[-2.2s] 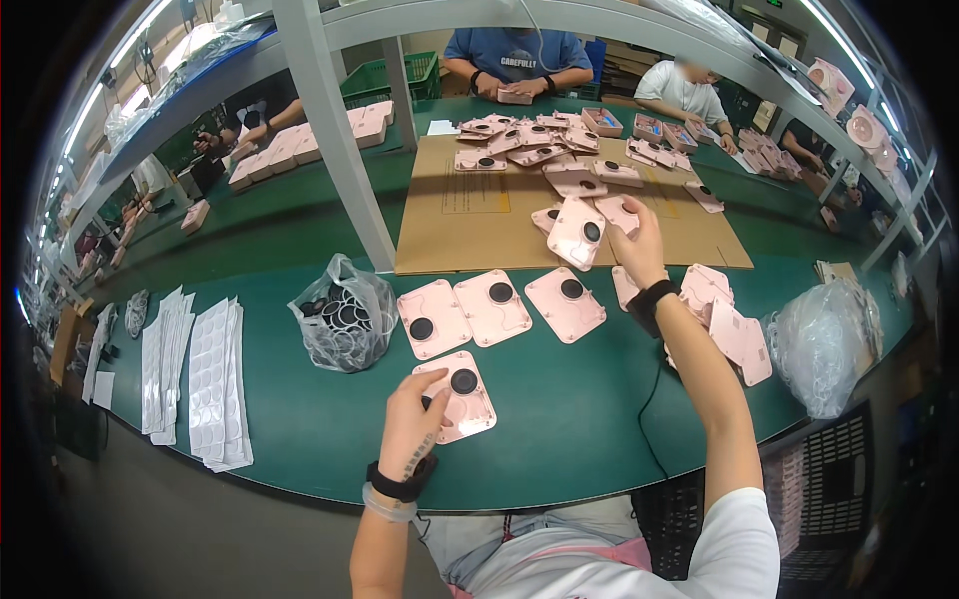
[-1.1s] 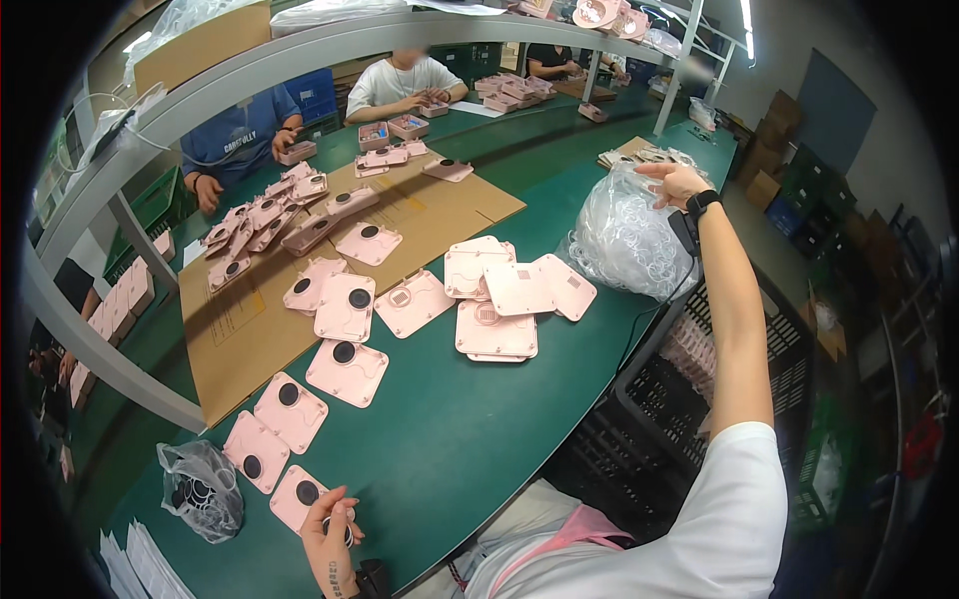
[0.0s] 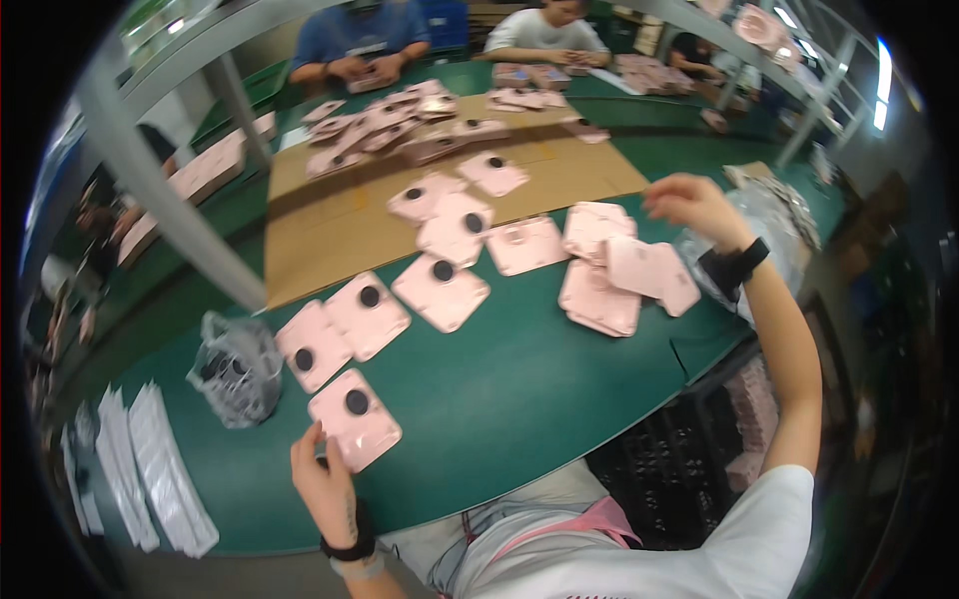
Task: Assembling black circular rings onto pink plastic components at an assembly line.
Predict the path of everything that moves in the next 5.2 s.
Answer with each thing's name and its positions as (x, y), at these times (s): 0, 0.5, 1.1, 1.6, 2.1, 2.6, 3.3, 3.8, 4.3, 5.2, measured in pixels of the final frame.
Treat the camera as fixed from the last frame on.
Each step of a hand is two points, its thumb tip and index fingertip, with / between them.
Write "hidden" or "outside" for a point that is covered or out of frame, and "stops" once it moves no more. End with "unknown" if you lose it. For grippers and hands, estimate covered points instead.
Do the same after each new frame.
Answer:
pink plate with black disc: (355, 419) (366, 421) (399, 409) (410, 375) (411, 339) (348, 419) hidden hidden hidden hidden
pink plate with black disc: (441, 291) (438, 311) (437, 331) (401, 324) (395, 287) (335, 350) (484, 137) stops
pink plate with black disc: (367, 314) (367, 314) (367, 314) (367, 314) (368, 324) (301, 375) hidden hidden hidden hidden
pink plate with black disc: (313, 344) (313, 344) (313, 344) (313, 344) (328, 364) (317, 409) hidden hidden hidden hidden
pink plate with black disc: (456, 229) (456, 229) (456, 229) (456, 229) (456, 229) (456, 229) (460, 233) (297, 205) stops
pink plastic plate: (637, 265) (637, 265) (637, 265) (637, 265) (637, 265) (637, 265) (637, 265) (637, 265) (575, 238) (440, 369)
pink plastic plate: (599, 297) (599, 297) (599, 297) (599, 297) (599, 297) (599, 297) (599, 297) (599, 297) (599, 297) (505, 285)
left hand: (331, 437)/(318, 425) (393, 450)/(337, 426) (419, 434)/(368, 412) (334, 410)/(316, 375) (321, 406)/(306, 371) (326, 420)/(324, 398) (322, 420)/(326, 407) (310, 431)/(313, 419) (329, 417)/(333, 405) (428, 405)/(411, 369)
right hand: (661, 206)/(648, 195) (456, 319)/(479, 277) (438, 349)/(450, 335) (404, 338)/(409, 324) (386, 301)/(393, 303) (330, 359)/(329, 360) (455, 225)/(475, 202) (365, 210)/(378, 192) (591, 289)/(591, 247) (503, 341)/(502, 307)

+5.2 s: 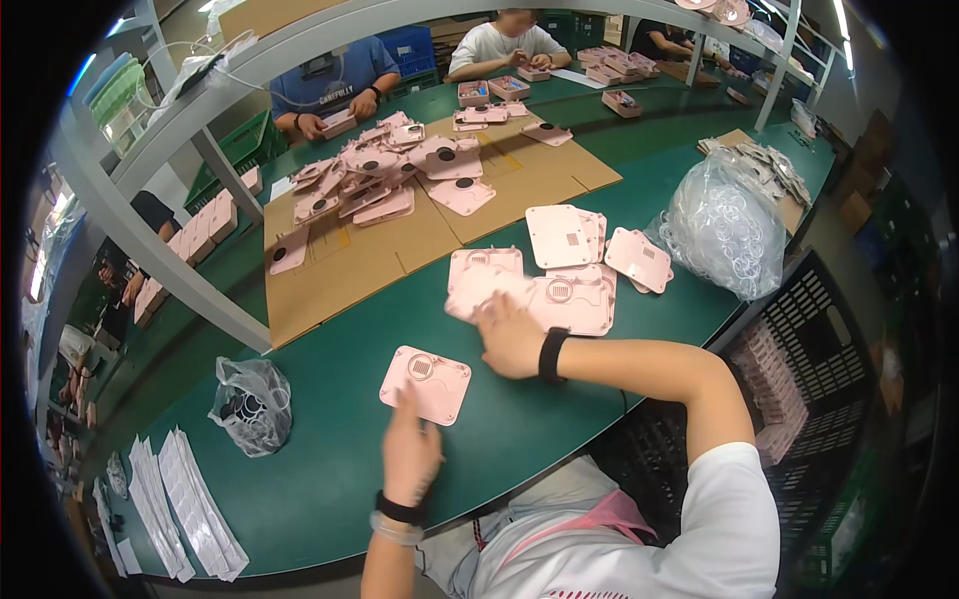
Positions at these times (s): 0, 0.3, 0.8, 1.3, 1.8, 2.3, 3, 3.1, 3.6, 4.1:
pink plastic plate: (485, 265) (479, 273) (442, 296) stops
pink plastic plate: (426, 383) (369, 380) (348, 380) stops
pink plastic plate: (482, 297) (447, 342) (391, 332) stops
pink plastic plate: (562, 235) (562, 235) (559, 230) (554, 193) (408, 445) (399, 455) (398, 443) (380, 454) (379, 462) (379, 462)
pink plastic plate: hidden hidden hidden (560, 163) (438, 424) (433, 397) stops
pink plastic plate: (575, 299) (575, 299) (575, 299) (575, 299) (575, 299) (575, 299) (575, 299) (562, 302) (468, 239) (444, 248)
left hand: (420, 418)/(402, 387) (385, 433)/(382, 390) (412, 396)/(407, 362) (432, 415)/(430, 395) (384, 434)/(403, 424) (368, 436)/(373, 428) (408, 475)/(403, 444) (409, 479)/(402, 447) (482, 456)/(479, 428) (470, 455)/(464, 422)
right hand: (487, 350)/(482, 318) (476, 311)/(484, 303) (527, 249)/(538, 215) (567, 184)/(560, 158) (464, 446)/(428, 434) (479, 361)/(463, 348) (509, 417)/(480, 365) (537, 341)/(518, 296) (484, 250)/(481, 211) (582, 316)/(555, 287)

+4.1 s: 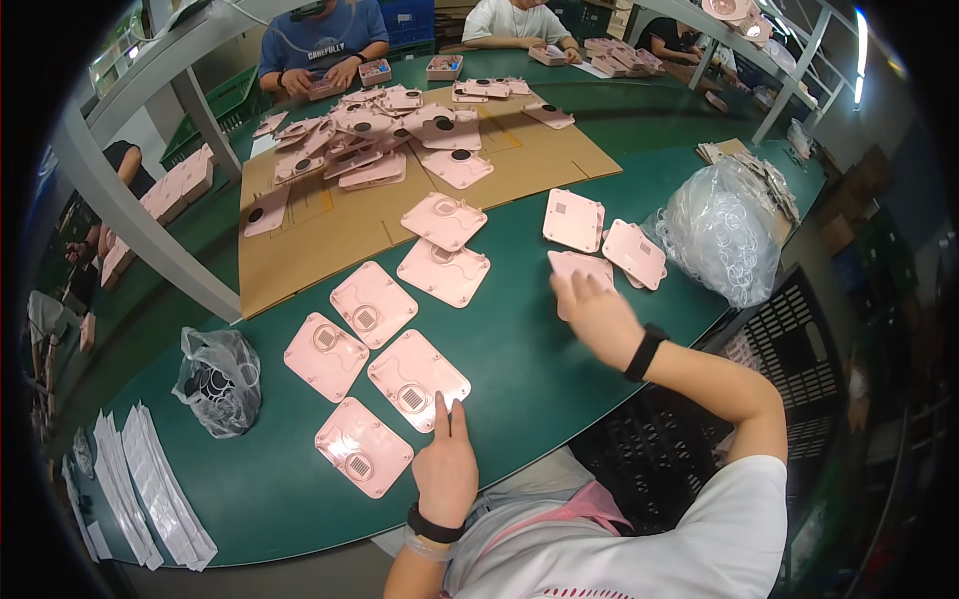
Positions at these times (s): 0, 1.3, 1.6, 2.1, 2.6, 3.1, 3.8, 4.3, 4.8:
pink plastic plate: (418, 379) (416, 403) stops
pink plastic plate: (578, 282) (490, 358) (490, 358) (490, 358) (490, 358) (490, 358) (490, 358) (465, 333) (458, 330)
pink plastic plate: (574, 219) (582, 219) (578, 219) (583, 257) stops
pink plastic plate: (634, 253) (634, 253) (634, 253) (646, 250) (630, 243) (639, 261) (517, 478) (530, 474) (520, 429)
left hand: (456, 442)/(452, 407) (461, 458)/(449, 430) (462, 460)/(451, 424) (461, 462)/(453, 426) (461, 463)/(454, 428) (466, 464)/(455, 428) (484, 476)/(472, 450) (506, 480)/(503, 467) (522, 475)/(512, 441)
right hand: (582, 306)/(557, 273) (575, 258)/(573, 246) (562, 273)/(555, 263) (601, 285)/(600, 276) (631, 270)/(636, 214) (626, 278)/(652, 232) (502, 401)/(500, 411) (497, 372)/(484, 363) (631, 299)/(657, 260)

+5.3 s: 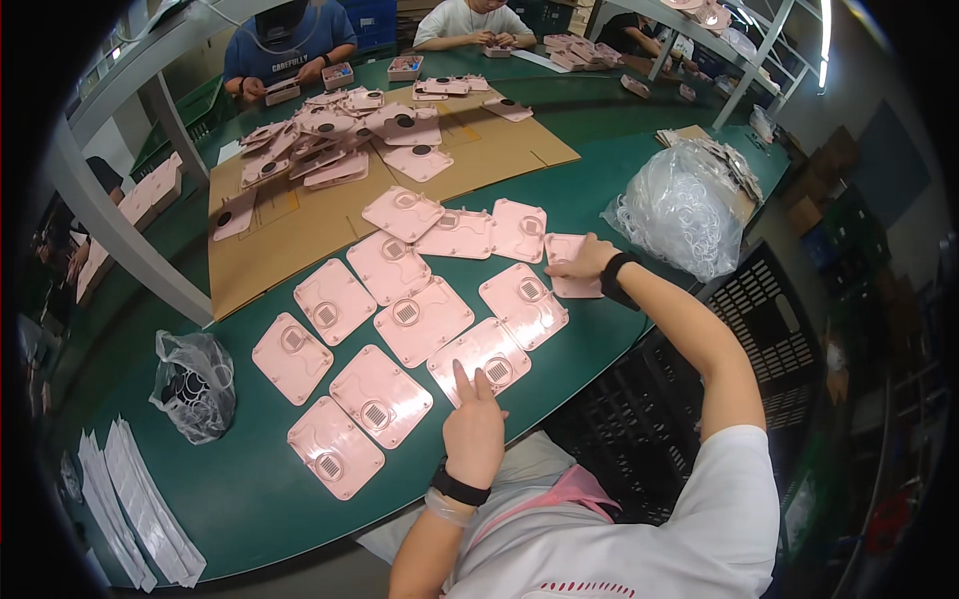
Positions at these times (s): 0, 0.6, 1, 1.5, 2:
pink plastic plate: (403, 213) (403, 213) (403, 213) (388, 213) (404, 162)
pink plastic plate: (571, 265) (466, 367) (424, 459) (426, 442) (415, 439)
left hand: (501, 414)/(477, 376) (462, 471)/(439, 441) (376, 496)/(350, 469) (462, 484)/(448, 457) (503, 388)/(500, 361)
right hand: (549, 280)/(593, 240) (503, 406)/(443, 313) (470, 473)/(407, 443) (392, 246)/(414, 204) (434, 156)/(436, 148)

